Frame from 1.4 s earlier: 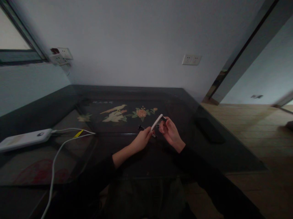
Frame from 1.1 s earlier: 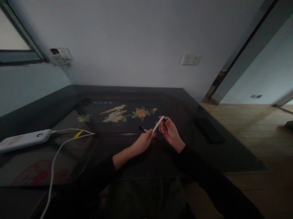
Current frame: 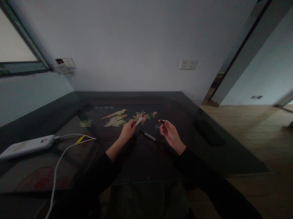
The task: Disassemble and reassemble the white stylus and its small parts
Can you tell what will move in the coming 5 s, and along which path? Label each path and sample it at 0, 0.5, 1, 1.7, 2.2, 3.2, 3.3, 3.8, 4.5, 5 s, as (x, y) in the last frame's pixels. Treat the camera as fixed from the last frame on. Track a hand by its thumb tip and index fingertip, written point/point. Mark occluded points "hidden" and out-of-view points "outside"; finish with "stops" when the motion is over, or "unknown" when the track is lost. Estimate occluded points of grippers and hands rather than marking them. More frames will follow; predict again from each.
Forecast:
white stylus: (139, 121) (139, 126) (137, 127) (135, 129) stops
small razor cartridge: (162, 122) (162, 122) (156, 126) (152, 131) (152, 130) (162, 117) (162, 122) (161, 126) (160, 126) hidden
left hand: (136, 125)/(138, 123) (137, 127)/(138, 126) (143, 126)/(145, 122) (152, 134)/(153, 132) (151, 132)/(151, 129) (153, 133)/(156, 130) (155, 133)/(158, 131) (156, 133)/(158, 130) (157, 134)/(159, 132) (155, 131)/(157, 130)
right hand: (165, 121)/(160, 122) (164, 121)/(159, 123) (157, 125)/(154, 127) (152, 130)/(151, 135) (154, 129)/(154, 132) (164, 118)/(165, 119) (163, 121)/(164, 122) (162, 125)/(162, 126) (161, 126)/(161, 125) (160, 133)/(159, 126)

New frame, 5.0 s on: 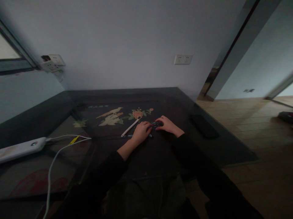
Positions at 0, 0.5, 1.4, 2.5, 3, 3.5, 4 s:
left hand: (151, 128)/(154, 127) (152, 125)/(154, 124) (153, 125)/(153, 124) (153, 126)/(153, 125) (154, 125)/(154, 125) (153, 124)/(154, 124) (148, 122)/(148, 123)
right hand: (156, 130)/(155, 123) (156, 124)/(155, 124) (156, 125)/(155, 124) (156, 125)/(156, 125) (156, 124)/(156, 124) (157, 125)/(156, 125) (152, 123)/(152, 120)

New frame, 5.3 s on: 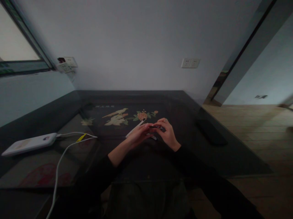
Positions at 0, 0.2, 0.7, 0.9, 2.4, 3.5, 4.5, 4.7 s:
black and silver razor handle: (152, 136) (152, 136) (152, 136) (147, 133) (153, 123) (152, 124) stops
small razor cartridge: (152, 127) (151, 128) (143, 122) (141, 118) (145, 121) (147, 123) stops
left hand: (149, 125)/(153, 126) (151, 127)/(154, 126) (146, 124)/(144, 120) (142, 123)/(140, 116) (147, 126)/(146, 117) (149, 129)/(148, 119) stops
right hand: (154, 127)/(153, 126) (154, 128)/(151, 126) (151, 129)/(151, 126) (147, 133)/(149, 130) (155, 125)/(152, 123) (155, 126)/(152, 124) stops

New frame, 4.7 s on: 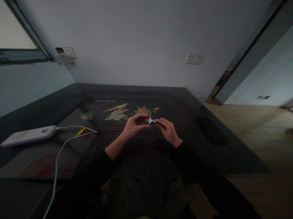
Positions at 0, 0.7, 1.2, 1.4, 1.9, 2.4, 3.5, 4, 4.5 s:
right hand: (156, 124)/(152, 122) (156, 125)/(152, 122) (156, 124)/(152, 122) (156, 124)/(152, 122) (156, 124)/(153, 121) (156, 124)/(152, 122) (154, 125)/(157, 131) (154, 125)/(152, 128) (155, 125)/(153, 128)

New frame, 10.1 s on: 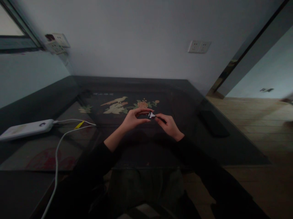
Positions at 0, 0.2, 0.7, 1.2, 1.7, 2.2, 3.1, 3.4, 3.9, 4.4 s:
left hand: (151, 122)/(152, 111) (151, 122)/(152, 110) (151, 122)/(152, 111) (151, 119)/(152, 109) (150, 114)/(148, 121) (150, 116)/(148, 121) (151, 116)/(148, 120) (149, 116)/(149, 119) (150, 116)/(148, 120) (148, 112)/(148, 114)

